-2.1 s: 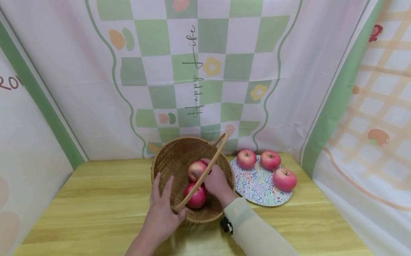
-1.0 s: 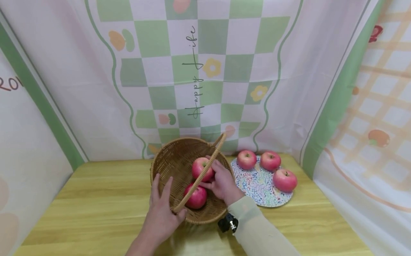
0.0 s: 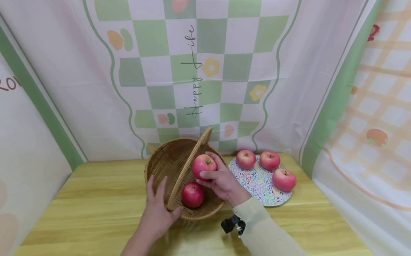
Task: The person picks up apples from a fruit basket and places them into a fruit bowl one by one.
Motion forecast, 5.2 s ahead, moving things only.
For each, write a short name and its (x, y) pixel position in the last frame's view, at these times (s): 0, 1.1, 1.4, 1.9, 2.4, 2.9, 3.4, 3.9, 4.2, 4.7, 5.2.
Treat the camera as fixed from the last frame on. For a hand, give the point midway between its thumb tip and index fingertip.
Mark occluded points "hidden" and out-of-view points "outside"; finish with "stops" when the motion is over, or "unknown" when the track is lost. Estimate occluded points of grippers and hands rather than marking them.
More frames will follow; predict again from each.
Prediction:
red apple: (204, 167) (254, 167) (252, 177) (245, 176) (242, 175) stops
right hand: (212, 163) (259, 163) (256, 171) (250, 170) (247, 171) (252, 173) (259, 166) (232, 160) (207, 172) (192, 181) (188, 188)

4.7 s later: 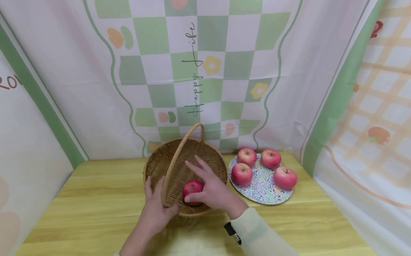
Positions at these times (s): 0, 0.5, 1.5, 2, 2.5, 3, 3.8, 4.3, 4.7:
red apple: (193, 192) (193, 192) (193, 194) (196, 186) (199, 176) (201, 175) stops
right hand: (193, 180) (190, 187) (195, 197) (199, 186) (204, 172) (210, 167) (213, 164) (210, 165) (207, 165)

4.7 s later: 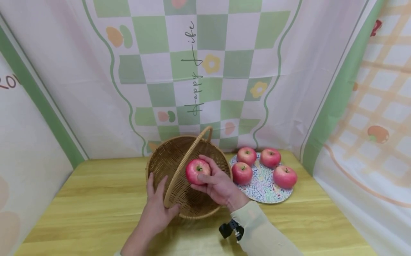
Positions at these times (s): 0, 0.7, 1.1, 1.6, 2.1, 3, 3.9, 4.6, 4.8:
wicker basket with handle: (188, 176) (188, 176) (186, 176) (182, 174) (182, 174) (182, 174) (182, 174) (180, 173) (176, 173)
red apple: (198, 172) (202, 170) (200, 172) (221, 171) (262, 170) (270, 186) (262, 186) stops
left hand: (182, 189) (182, 189) (181, 189) (178, 188) (177, 188) (178, 188) (177, 188) (175, 188) (170, 188)
right hand: (207, 164) (209, 165) (207, 169) (227, 169) (265, 166) (274, 184) (272, 181) (277, 178) (278, 176)

